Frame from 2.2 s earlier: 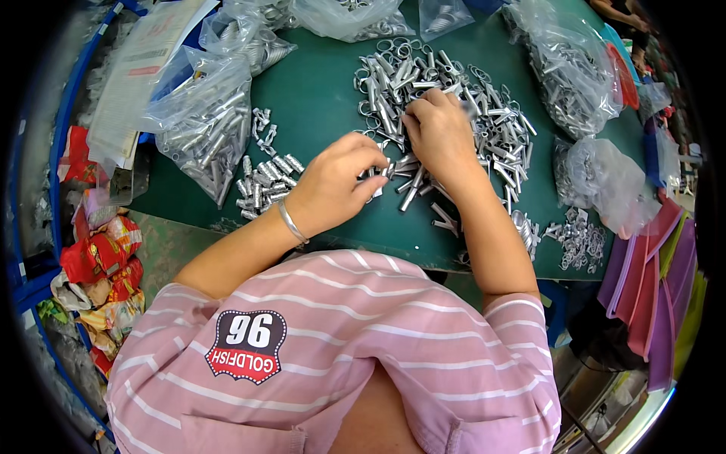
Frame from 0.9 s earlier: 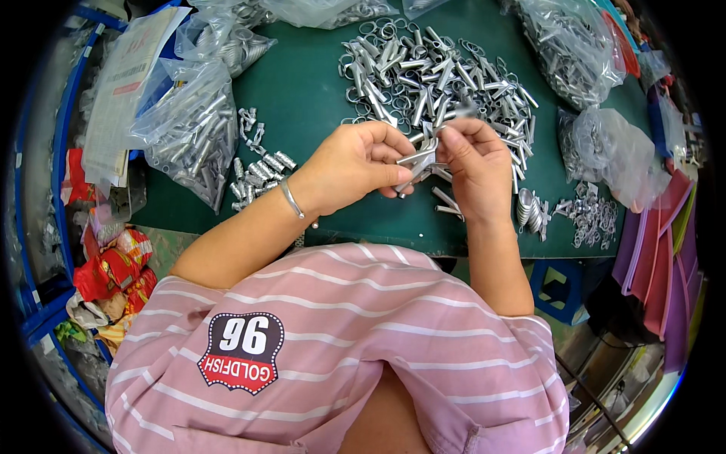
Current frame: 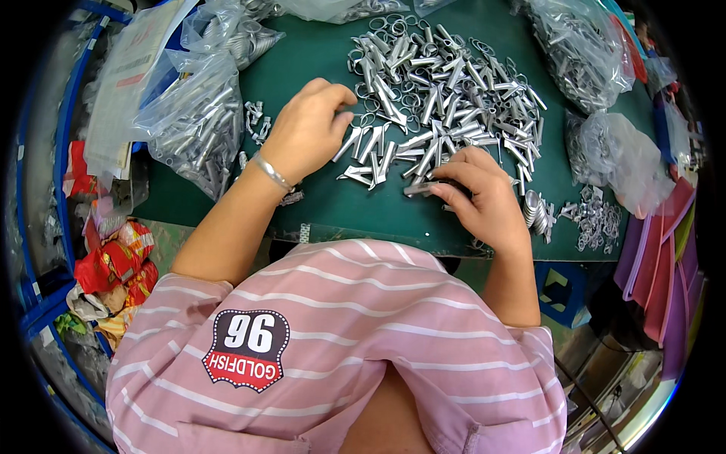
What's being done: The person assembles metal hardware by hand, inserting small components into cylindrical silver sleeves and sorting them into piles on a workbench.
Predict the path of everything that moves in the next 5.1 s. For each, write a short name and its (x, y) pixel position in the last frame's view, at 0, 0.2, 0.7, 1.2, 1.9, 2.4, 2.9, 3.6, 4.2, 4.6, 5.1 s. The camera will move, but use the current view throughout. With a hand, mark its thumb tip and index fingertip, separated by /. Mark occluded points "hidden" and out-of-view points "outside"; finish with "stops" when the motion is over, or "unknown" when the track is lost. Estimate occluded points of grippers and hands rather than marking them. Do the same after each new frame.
bunch of metal rings: hidden hidden hidden (399, 127) hidden hidden (379, 133) (368, 112) (374, 110) (363, 100) (371, 104)
left hand: (351, 114)/(349, 101) (359, 120)/(354, 109) (367, 120)/(363, 114) (394, 132)/(397, 122) (368, 116)/(367, 109) (382, 102)/(388, 109) (377, 106)/(395, 112) (362, 91)/(366, 102) (357, 84)/(380, 92) (346, 79)/(361, 87) (337, 64)/(336, 86)
right hand: (437, 189)/(443, 178) (426, 139)/(426, 135) (432, 115)/(430, 110) (408, 126)/(407, 115) (410, 127)/(413, 116) (439, 101)/(434, 105) (410, 115)/(406, 113) (438, 92)/(438, 87) (430, 99)/(431, 97) (424, 106)/(426, 105) (421, 101)/(422, 100)

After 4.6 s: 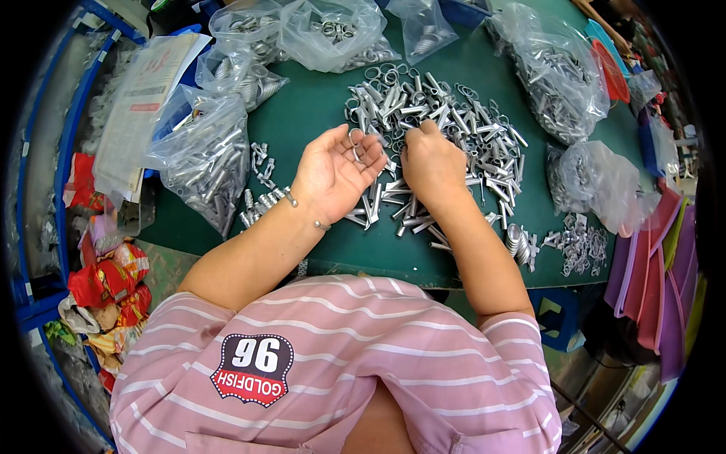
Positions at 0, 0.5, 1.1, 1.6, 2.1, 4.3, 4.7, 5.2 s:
bunch of metal rings: (357, 146) (365, 150) (374, 155) (395, 175) (387, 174) hidden hidden hidden
left hand: (343, 127)/(356, 135) (336, 113)/(334, 135) (369, 133)/(383, 137) (385, 140)/(400, 151) (391, 156)/(393, 151) unknown
right hand: (413, 150)/(414, 149) (409, 146)/(411, 145) (434, 160)/(428, 152) (422, 160)/(409, 154) (449, 157)/(452, 129) (572, 257)/(572, 242) (468, 279)/(477, 265) (456, 279)/(475, 264)

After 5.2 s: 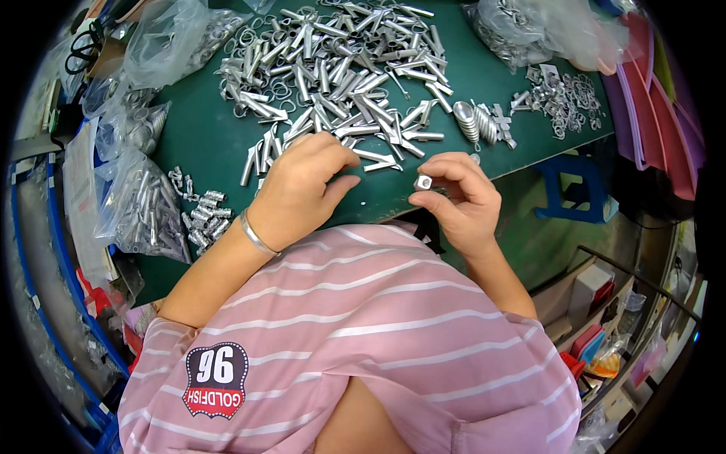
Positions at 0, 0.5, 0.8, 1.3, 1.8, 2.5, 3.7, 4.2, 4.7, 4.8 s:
larger stack of oval metal pieces: (466, 121) (466, 121) (466, 121) (466, 121) (466, 121) (466, 121) (466, 121) (383, 175) (361, 175) (365, 184)
smaller stack of oval metal pieces: (485, 125) (485, 125) (485, 125) (485, 125) (485, 125) (481, 117) (488, 92) stops
metal ring with square face: (423, 183) (554, 135) (541, 116) hidden hidden hidden hidden hidden hidden hidden
left hand: (350, 180)/(354, 162) (361, 174)/(367, 155) (352, 169)/(358, 150) (348, 171)/(355, 151) (349, 170)/(355, 152) (350, 170)/(357, 150) (358, 167)/(362, 144) (380, 172)/(372, 149) (381, 175)/(352, 175) (380, 175)/(351, 178)
right hand: (411, 195)/(423, 169) (552, 137)/(555, 134) (548, 127)/(547, 116) (523, 112)/(512, 93) (511, 110)/(517, 99) (480, 130)/(483, 114) (457, 138)/(466, 111) (368, 198)/(371, 164) (351, 216)/(360, 196) (348, 216)/(356, 200)

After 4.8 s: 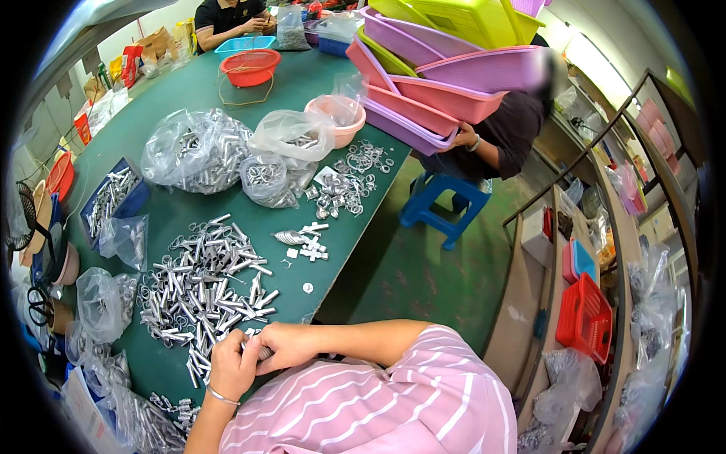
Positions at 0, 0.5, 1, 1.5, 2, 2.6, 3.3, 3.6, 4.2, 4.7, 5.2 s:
larger stack of oval metal pieces: (259, 348) (256, 347) (260, 354) (208, 316) (226, 267) (225, 294) (221, 304) (235, 322) (260, 359) (252, 368) (246, 350)
smaller stack of oval metal pieces: (289, 237) (289, 237) (289, 237) (289, 237) (289, 237) (286, 236) (229, 265) (243, 295) (247, 320) (253, 346) (272, 315)
left hand: (257, 338)/(248, 350) (250, 337)/(246, 353) (245, 338)/(245, 354) (201, 332)/(198, 333) (216, 287)/(212, 285) (208, 290)/(207, 287) (201, 274)/(225, 288) (223, 286)/(238, 295) (278, 365)/(277, 352) (276, 371)/(259, 362) (242, 354)/(268, 364)
right hand: (263, 373)/(265, 361) (255, 369)/(262, 363) (260, 375)/(262, 366) (278, 260)/(276, 251) (249, 263)/(243, 258) (284, 251)/(285, 235) (234, 271)/(230, 242) (238, 312)/(227, 277) (251, 342)/(248, 339) (246, 351)/(244, 343) (245, 338)/(242, 337)

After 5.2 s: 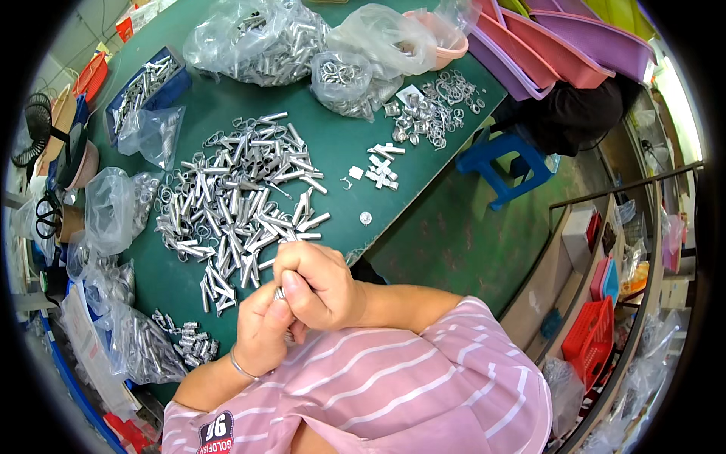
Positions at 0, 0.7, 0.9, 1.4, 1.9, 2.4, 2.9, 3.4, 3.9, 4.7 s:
larger stack of oval metal pieces: (276, 284) (272, 253) (269, 244) (267, 249) (280, 307) (266, 299) (237, 302) (244, 298) (246, 297) (249, 283)
smaller stack of oval metal pieces: (323, 248) (351, 210) (336, 240) (293, 254) hidden hidden hidden hidden hidden (456, 131)
thin metal pin with loop: (280, 191) (280, 191) (280, 191) (280, 191) (280, 191) (280, 191) (281, 187) (422, 157) hidden hidden
left hand: (276, 299)/(303, 308) (241, 234)/(265, 217) (237, 229)/(256, 211) (250, 239)/(265, 236) (272, 272)/(270, 297) (248, 266)/(249, 286) (212, 261)/(232, 295) (221, 255)/(240, 291) (225, 255)/(244, 291) (238, 244)/(252, 260)
right hand: (285, 278)/(280, 275) (349, 181)/(337, 190) (318, 206)/(314, 200) (271, 267)/(271, 243) (282, 329)/(276, 320) (274, 319)/(270, 296) (294, 191)/(301, 189) (431, 164)/(435, 163) (460, 121)/(463, 122) (480, 111)/(459, 102)

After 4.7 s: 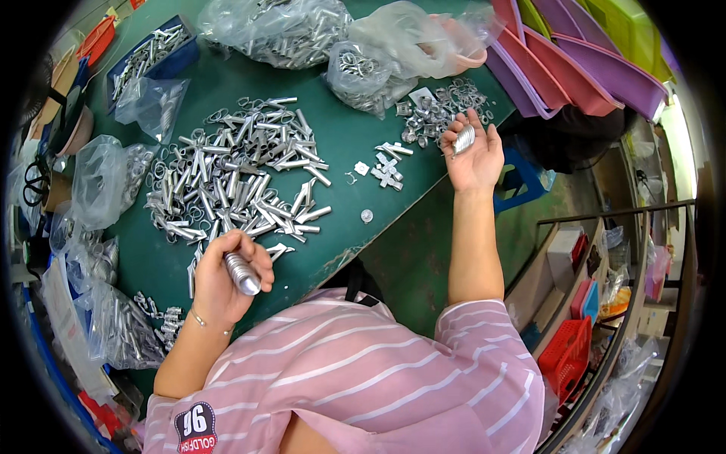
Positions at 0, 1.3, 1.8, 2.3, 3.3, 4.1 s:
larger stack of oval metal pieces: (242, 274) (161, 313) (169, 307) (191, 263) hidden (190, 410)
smaller stack of oval metal pieces: (463, 140) (143, 291) (150, 285) (179, 244) (252, 226) hidden
left hand: (232, 231)/(247, 249) (123, 262)/(136, 283) (130, 259)/(143, 280) (143, 252)/(169, 221) (214, 207)/(252, 196) (171, 408)/(164, 395)
right hand: (490, 124)/(472, 111) (294, 210)/(297, 199) (254, 215)/(255, 210) (253, 231)/(255, 218) (239, 221)/(235, 205) (160, 398)/(146, 396)

